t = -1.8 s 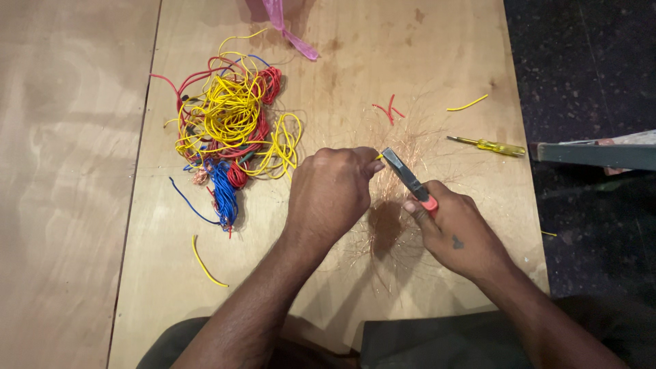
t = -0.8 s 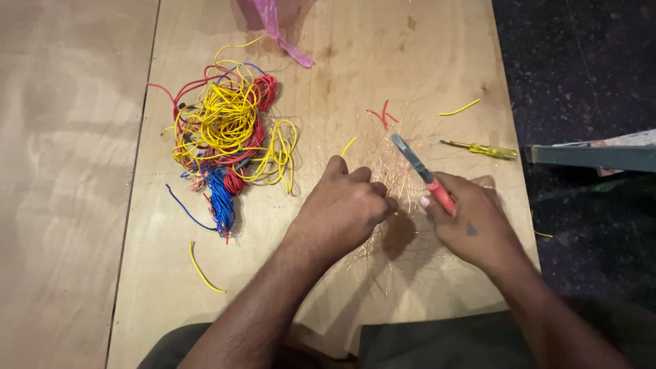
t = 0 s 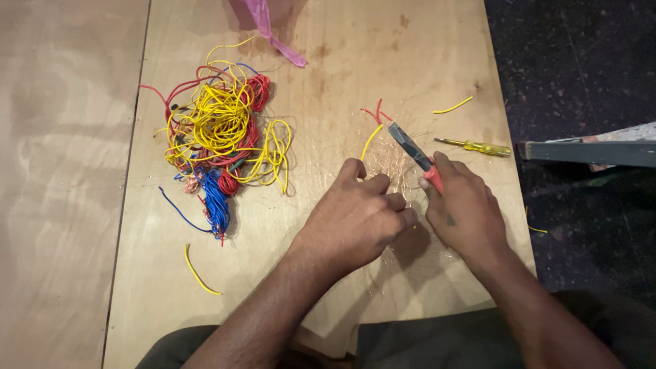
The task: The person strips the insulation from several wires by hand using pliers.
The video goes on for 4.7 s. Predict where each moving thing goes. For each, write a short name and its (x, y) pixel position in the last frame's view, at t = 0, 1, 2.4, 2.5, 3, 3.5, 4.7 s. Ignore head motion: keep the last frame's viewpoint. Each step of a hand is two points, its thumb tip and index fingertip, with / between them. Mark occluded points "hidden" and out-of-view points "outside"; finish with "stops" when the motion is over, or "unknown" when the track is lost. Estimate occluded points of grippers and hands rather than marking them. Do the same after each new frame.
red-handled pliers: (423, 162) (496, 133) (451, 166) (450, 160) (430, 170) (556, 130) (459, 161)
short yellow wire: (364, 154) (366, 174) (252, 124) (266, 125) (325, 144) (280, 121) (361, 74)
looped thin yellow wire: (274, 154) (274, 154) (274, 154) (274, 154) (274, 154) (274, 154) (282, 137)
left hand: (396, 223)/(399, 222) (392, 234)/(399, 231) (300, 142)/(315, 128) (316, 153)/(334, 134) (368, 188)/(350, 177) (355, 151)/(321, 143) (297, 168)/(278, 169)
right hand: (427, 183)/(436, 155) (481, 145)/(481, 168) (483, 214)/(465, 149) (482, 205)/(466, 138) (452, 209)/(438, 148) (512, 153)/(528, 134) (437, 173)/(431, 167)

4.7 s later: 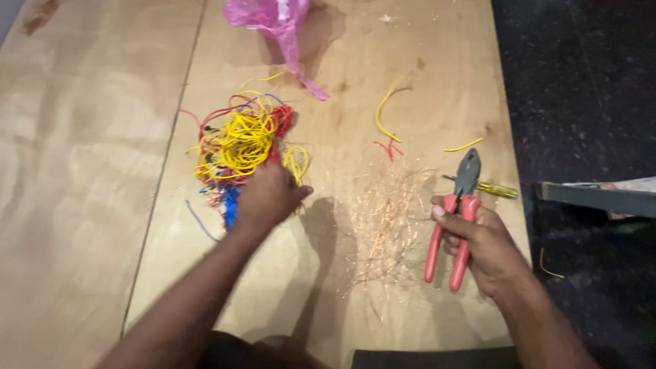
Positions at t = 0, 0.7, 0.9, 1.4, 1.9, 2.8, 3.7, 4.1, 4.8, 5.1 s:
red-handled pliers: (460, 203) (452, 206) (453, 208) (451, 207) (450, 209) (433, 204) (415, 209) (412, 223) (413, 215) (409, 211)
yellow wire with copper core: hidden hidden (219, 147) (210, 106) (227, 118) (290, 127) (380, 196) (352, 162) (409, 184) (403, 183)
looped thin yellow wire: (296, 166) (242, 179) (245, 172) (235, 192) (252, 193) (276, 225) stops
left hand: (308, 194)/(291, 193) (228, 120)/(234, 152) (179, 111)/(207, 125) (196, 109)/(224, 95) (226, 126)/(247, 120) (280, 141)/(313, 135) (368, 199)/(370, 202) (377, 216)/(388, 198) (378, 197)/(385, 198) (378, 197)/(379, 196)
right hand: (437, 212)/(434, 206) (440, 206)/(430, 211) (438, 207)/(431, 215) (439, 208)/(430, 214) (433, 210)/(431, 225) (422, 214)/(411, 203) (412, 223)/(425, 201) (399, 227)/(399, 254) (409, 233)/(413, 221) (408, 230)/(405, 212)

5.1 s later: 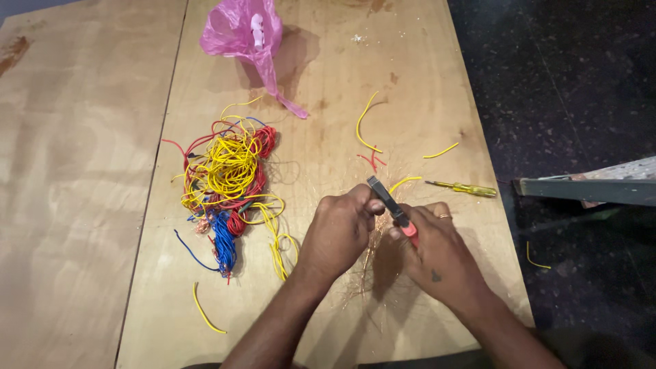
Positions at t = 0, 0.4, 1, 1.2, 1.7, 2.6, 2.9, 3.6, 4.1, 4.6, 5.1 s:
red-handled pliers: (400, 217) (398, 216) (387, 212) (391, 213) (392, 219) (395, 212) (399, 219) (403, 223) (466, 210) (434, 200) (401, 226)
yellow wire with copper core: (391, 191) (371, 201) (356, 199) (358, 196) (362, 195) (364, 191) (373, 195) (372, 202) (336, 196) (357, 216) (340, 214)
yellow insulation piece: hidden hidden hidden hidden (418, 184) (401, 169) (412, 178) (430, 187) (451, 220) (475, 256) (475, 256)
left hand: (368, 206)/(370, 206) (399, 238)/(367, 214) (384, 211)/(348, 222) (380, 207)/(353, 220) (389, 204)/(356, 212) (388, 210)/(356, 219) (391, 218)/(365, 223) (392, 211)/(365, 225) (364, 184)/(353, 199) (344, 184)/(359, 176) (308, 165)/(313, 161)
right hand: (401, 235)/(396, 218) (402, 242)/(403, 230) (401, 242)/(391, 219) (392, 241)/(390, 226) (382, 240)/(372, 240) (395, 243)/(392, 223) (390, 245)/(387, 247) (391, 238)/(382, 238) (448, 208)/(436, 211) (406, 227)/(406, 202) (384, 244)/(387, 251)

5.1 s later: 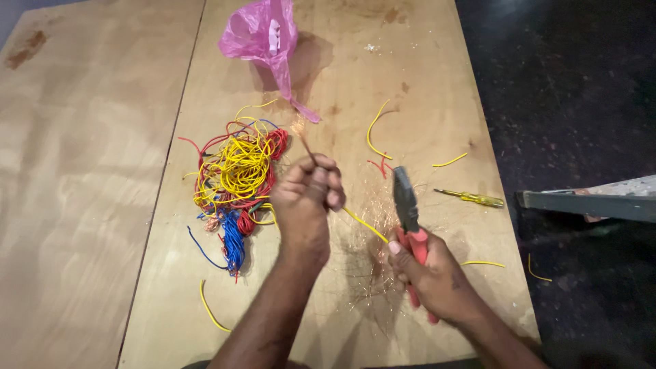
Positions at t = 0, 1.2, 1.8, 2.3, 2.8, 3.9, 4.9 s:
red-handled pliers: (412, 232) (399, 247) (427, 222) (415, 213) (413, 210) (403, 221) (420, 213)
yellow wire with copper core: (354, 216) (366, 231) (363, 231) (374, 233) (375, 232) (356, 214) (355, 194)
left hand: (326, 167)/(331, 164) (355, 183)/(364, 175) (370, 191)/(371, 188) (378, 197)/(380, 199) (379, 199)/(382, 201) (357, 201)/(372, 208) (353, 199)/(353, 201)
right hand: (394, 248)/(397, 255) (381, 263)/(380, 257) (417, 238)/(406, 235) (416, 235)/(412, 214) (417, 234)/(420, 223) (399, 240)/(393, 234) (417, 231)/(417, 216)

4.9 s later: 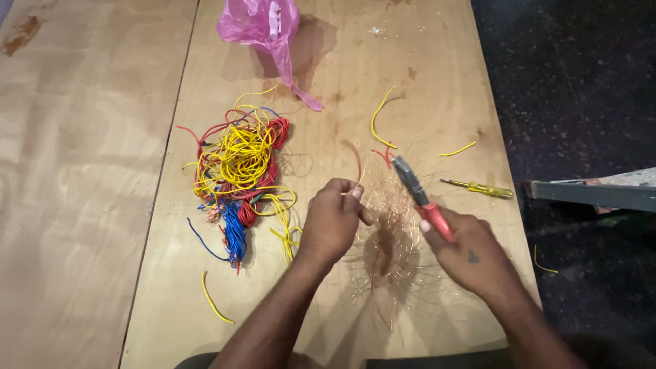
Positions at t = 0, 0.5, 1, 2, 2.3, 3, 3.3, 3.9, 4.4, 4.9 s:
red-handled pliers: (424, 204) (411, 208) (407, 209) (412, 219) (413, 219) (471, 199) (430, 218) (416, 208) (415, 209) (410, 211)
yellow wire with copper core: (358, 184) (368, 185) (373, 200) (374, 196) (376, 196) (404, 224) (379, 202) (369, 179) stops
left hand: (356, 190)/(355, 192) (370, 190)/(377, 192) (397, 205)/(389, 203) (416, 225)/(376, 216) (418, 227)/(377, 219) (446, 227)/(405, 248) (406, 196)/(393, 214) (369, 182)/(383, 192) (373, 186)/(386, 194) (374, 187)/(381, 197)
right hand: (422, 223)/(422, 207) (412, 234)/(413, 229) (409, 235)/(412, 236) (405, 248)/(403, 248) (405, 245)/(401, 248) (461, 203)/(446, 215) (422, 232)/(419, 252) (412, 235)/(408, 234) (414, 235)/(409, 221) (409, 239)/(413, 227)

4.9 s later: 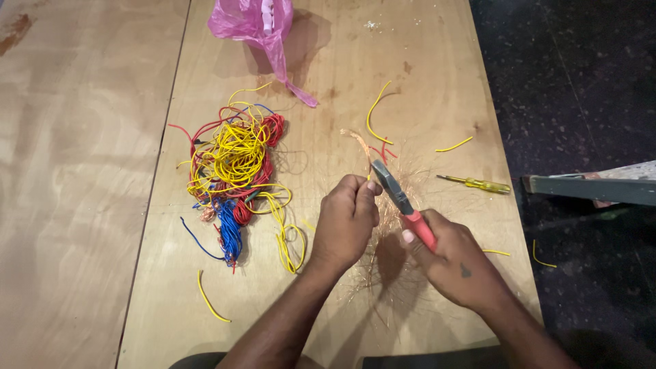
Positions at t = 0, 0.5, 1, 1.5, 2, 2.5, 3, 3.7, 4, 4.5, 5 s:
red-handled pliers: (407, 208) (405, 210) (403, 210) (404, 211) (404, 213) (403, 210) (444, 202) (406, 208) (406, 207) (408, 209) (400, 209)
left hand: (370, 184)/(377, 194) (371, 184)/(374, 195) (372, 183)/(373, 197) (373, 184)/(375, 196) (374, 186)/(375, 199) (405, 211)/(378, 204) (385, 187)/(383, 198) (370, 178)/(378, 183) (372, 178)/(377, 186) (385, 182)/(380, 189) (406, 207)/(365, 212)
right hand: (405, 236)/(410, 224) (408, 237)/(402, 219) (407, 239)/(401, 220) (401, 234)/(404, 227) (403, 235)/(401, 224) (389, 247)/(395, 256) (433, 234)/(422, 211) (405, 243)/(401, 231) (407, 239)/(405, 228) (402, 240)/(402, 226) (401, 252)/(395, 245)

